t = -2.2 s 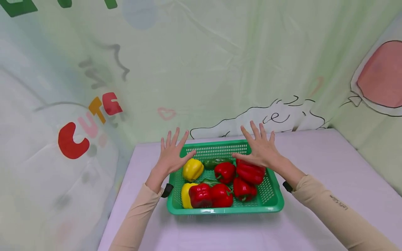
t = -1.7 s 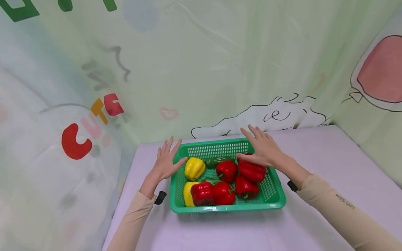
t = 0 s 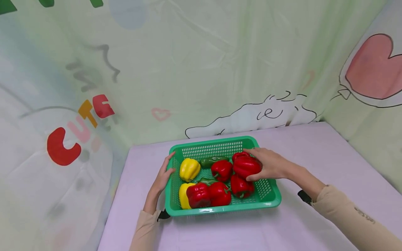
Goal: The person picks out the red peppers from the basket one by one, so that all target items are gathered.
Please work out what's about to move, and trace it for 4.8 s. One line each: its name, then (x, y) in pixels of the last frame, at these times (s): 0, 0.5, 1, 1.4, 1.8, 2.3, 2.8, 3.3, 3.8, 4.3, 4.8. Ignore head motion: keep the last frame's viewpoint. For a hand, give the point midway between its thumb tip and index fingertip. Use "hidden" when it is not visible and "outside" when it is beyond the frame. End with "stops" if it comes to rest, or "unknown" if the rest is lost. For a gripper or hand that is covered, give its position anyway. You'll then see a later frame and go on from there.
red bell pepper: (247, 167) (247, 167) (249, 158) (252, 147) (258, 139) (268, 132) (273, 135) (275, 140) stops
right hand: (254, 164) (256, 167) (258, 156) (262, 145) (268, 137) (280, 129) (284, 132) (285, 138) (287, 140) (288, 137) (276, 136)

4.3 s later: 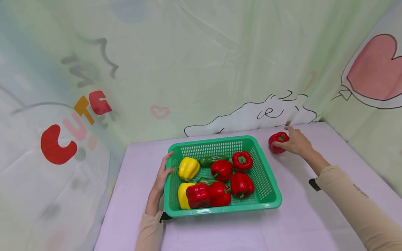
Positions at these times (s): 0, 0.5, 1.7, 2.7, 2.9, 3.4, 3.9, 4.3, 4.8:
red bell pepper: (242, 161) (242, 161) (241, 161) (242, 157) (245, 151) (261, 141) (280, 146) (285, 157) (288, 161)
right hand: (289, 137) (277, 136) (248, 161) (250, 155) (254, 150) (271, 138) (291, 144) (294, 155) (296, 159)

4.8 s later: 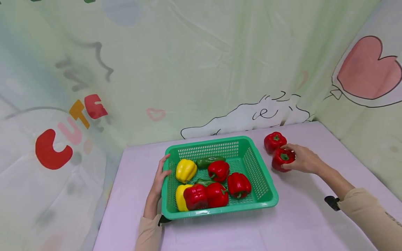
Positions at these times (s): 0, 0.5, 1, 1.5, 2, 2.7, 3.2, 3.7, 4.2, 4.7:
right hand: (291, 158) (291, 159) (291, 158) (291, 157) (291, 156) (275, 148) (234, 172) (233, 168) (222, 169) (225, 171)

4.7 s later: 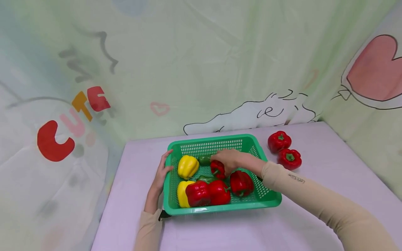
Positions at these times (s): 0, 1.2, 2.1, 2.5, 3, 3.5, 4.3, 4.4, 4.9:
red bell pepper: (219, 169) (243, 150) (284, 160) (293, 171) (298, 179) stops
right hand: (227, 169) (252, 150) (295, 160) (305, 171) (309, 178) (310, 177) (309, 175) (309, 175) (314, 167)

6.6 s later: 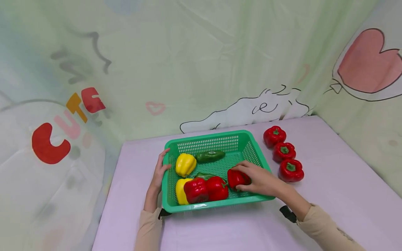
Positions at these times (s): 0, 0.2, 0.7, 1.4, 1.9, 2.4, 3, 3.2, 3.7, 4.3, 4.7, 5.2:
red bell pepper: (239, 178) (237, 178) (234, 176) (234, 175) (236, 166) (245, 148) (265, 124) (273, 116) (289, 114) (295, 125) (293, 129) (292, 133)
right hand: (245, 179) (243, 179) (241, 177) (241, 175) (242, 166) (253, 146) (275, 121) (284, 112) (300, 109) (306, 120) (303, 125) (304, 129)

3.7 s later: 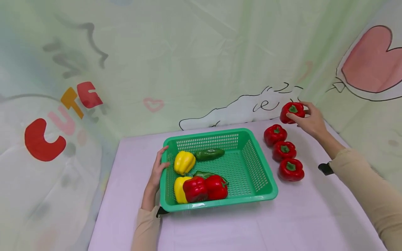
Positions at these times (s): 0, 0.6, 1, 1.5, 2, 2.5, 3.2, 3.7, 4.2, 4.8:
red bell pepper: (292, 113) (297, 125) (295, 129) (294, 132) stops
right hand: (302, 107) (308, 119) (305, 124) (306, 128) (304, 129) (308, 124) (282, 124) (260, 139) (238, 165) (228, 185)

